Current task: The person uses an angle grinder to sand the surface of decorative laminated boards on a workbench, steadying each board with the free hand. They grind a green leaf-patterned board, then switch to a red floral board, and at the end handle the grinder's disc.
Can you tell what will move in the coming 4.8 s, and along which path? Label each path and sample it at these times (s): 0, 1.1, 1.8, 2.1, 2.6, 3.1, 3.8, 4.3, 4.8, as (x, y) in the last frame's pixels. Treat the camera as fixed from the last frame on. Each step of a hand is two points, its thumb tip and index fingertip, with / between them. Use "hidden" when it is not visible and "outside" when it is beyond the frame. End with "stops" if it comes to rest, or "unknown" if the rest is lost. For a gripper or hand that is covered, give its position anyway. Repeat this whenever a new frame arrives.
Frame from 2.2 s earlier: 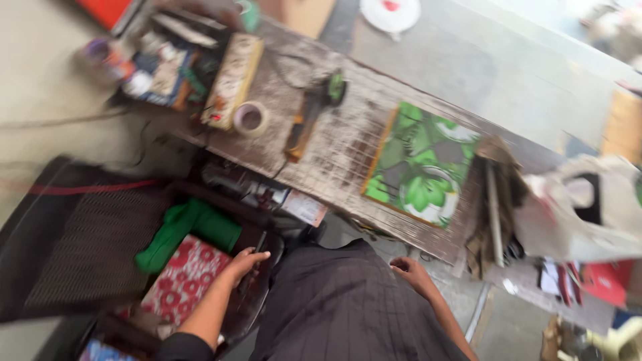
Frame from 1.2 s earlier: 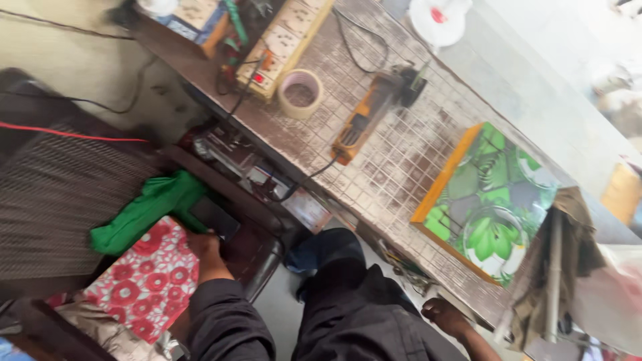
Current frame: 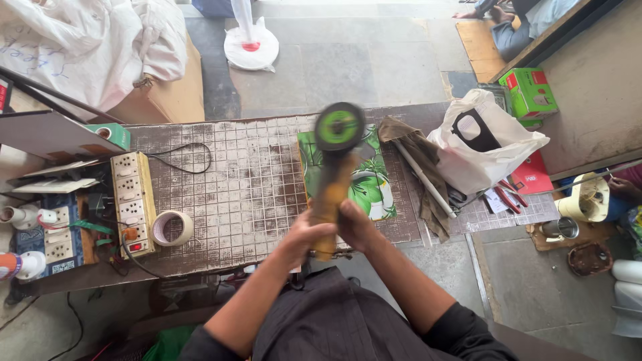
yellow angle grinder: (332, 180) (405, 154) (424, 181) (416, 215) (413, 217) (412, 218) (407, 210) stops
green leaf-patterned board: (353, 174) (353, 174) (353, 174) (343, 172) (343, 172) (343, 172) (341, 171) stops
left hand: (330, 229)/(332, 209) (392, 210)/(392, 194) (346, 210)/(323, 182) (349, 228)/(340, 189) (351, 225)/(340, 188) (351, 226)/(340, 189) (351, 217)/(339, 187) (346, 194)/(325, 172) (341, 190)/(308, 172)
right hand: (347, 203)/(325, 192) (394, 152)/(396, 150) (409, 188)/(416, 180) (404, 226)/(413, 212) (402, 229)/(410, 216) (401, 229)/(409, 218) (395, 219)/(404, 212) stops

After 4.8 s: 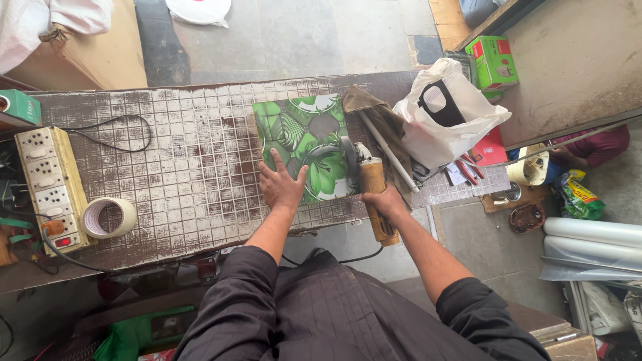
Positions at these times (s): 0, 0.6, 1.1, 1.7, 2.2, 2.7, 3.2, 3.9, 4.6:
yellow angle grinder: (373, 188) (374, 185) (375, 183) (374, 182) (372, 181) (371, 177) (370, 174) (372, 170) (370, 167)
right hand: (362, 198)/(371, 190) (362, 196)/(372, 188) (363, 194)/(372, 187) (363, 193)/(373, 184) (361, 191)/(370, 183) (359, 188)/(369, 179) (359, 185)/(368, 177) (360, 181)/(371, 173) (359, 179)/(369, 172)

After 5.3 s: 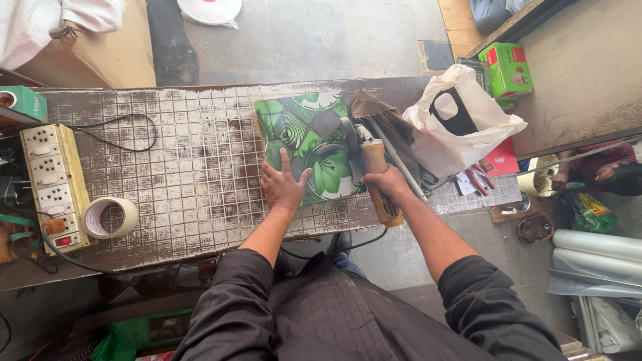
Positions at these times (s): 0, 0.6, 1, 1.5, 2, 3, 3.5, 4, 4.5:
yellow angle grinder: (375, 168) (374, 165) (373, 161) (372, 155) (370, 149) (371, 147) (371, 142) (368, 139) (381, 171)
left hand: (310, 170)/(281, 148) (310, 170)/(281, 148) (309, 169)/(280, 147) (309, 168)/(280, 146) (309, 168)/(281, 146) (310, 168)/(281, 146) (311, 169)/(284, 147) (310, 168)/(282, 147) (319, 214)/(312, 168)
right hand: (363, 180)/(372, 173) (362, 174)/(372, 168) (362, 170)/(370, 164) (360, 165)/(370, 159) (358, 158)/(367, 152) (359, 158)/(367, 153) (358, 152)/(368, 146) (357, 150)/(365, 145) (371, 182)/(380, 176)

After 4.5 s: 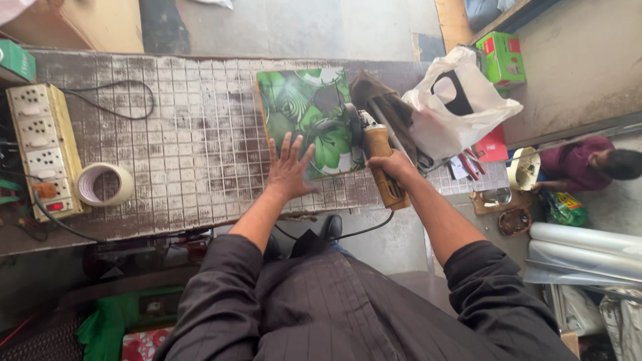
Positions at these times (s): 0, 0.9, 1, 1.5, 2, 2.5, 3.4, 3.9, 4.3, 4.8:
yellow angle grinder: (379, 153) (387, 165) (387, 165) (386, 167) (380, 174) (376, 176) (374, 173) (374, 168) stops
left hand: (316, 193)/(311, 147) (325, 180)/(313, 142) stops
right hand: (369, 164)/(377, 159) (376, 176)/(384, 169) (376, 177)/(384, 170) (375, 179)/(384, 171) (369, 186)/(376, 176) (365, 188)/(372, 178) (363, 185)/(372, 177) (363, 181)/(372, 172) stops

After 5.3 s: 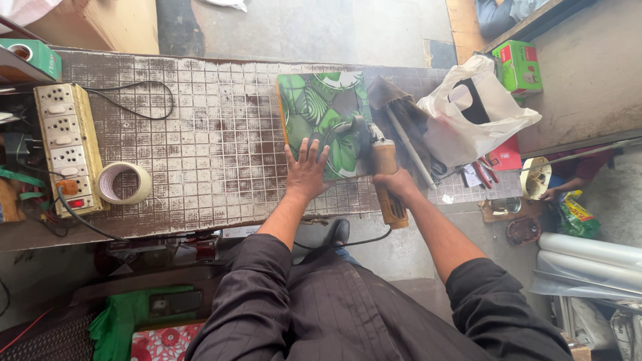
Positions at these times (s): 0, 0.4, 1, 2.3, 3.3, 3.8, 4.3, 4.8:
yellow angle grinder: (385, 168) (384, 165) (392, 171) (384, 166) (379, 162) (379, 154) (377, 149) (379, 155)
left hand: (333, 184)/(326, 146) (335, 183)/(326, 144) (339, 179)/(329, 144) (334, 185)/(325, 147) (314, 145)/(275, 135) stops
right hand: (374, 180)/(380, 176) (373, 175)/(382, 171) (381, 183)/(390, 176) (374, 178)/(382, 172) (368, 174)/(378, 168) (368, 166)/(375, 159) (366, 159)/(374, 153) (368, 167)/(376, 161)

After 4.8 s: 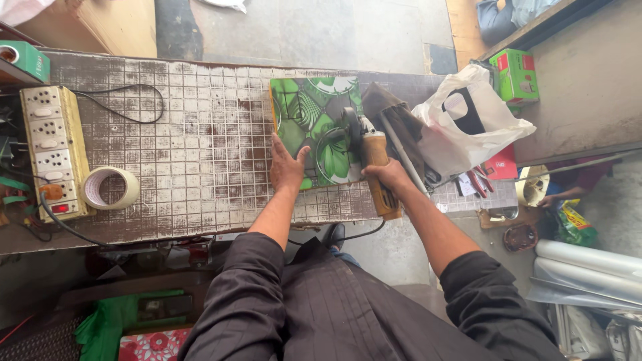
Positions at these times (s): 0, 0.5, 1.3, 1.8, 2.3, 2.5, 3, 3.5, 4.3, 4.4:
yellow angle grinder: (375, 160) (378, 166) (375, 147) (374, 139) (374, 143) (374, 142) (373, 137) (373, 133) (408, 143) (419, 158)
left hand: (309, 147)/(270, 133) (310, 147)/(272, 133) (311, 148)/(273, 133) (311, 148)/(273, 133) (311, 148)/(273, 134) (311, 148)/(273, 134) (312, 149)/(273, 134) (313, 150)/(274, 134) (304, 146)/(268, 129) (292, 147)/(260, 124)
right hand: (364, 172)/(372, 166) (368, 178)/(375, 173) (363, 158)/(370, 153) (362, 149)/(368, 146) (362, 154)/(369, 151) (362, 152)/(368, 149) (360, 147)/(366, 145) (361, 143)/(367, 141) (399, 152)/(400, 148) (409, 167)/(412, 160)

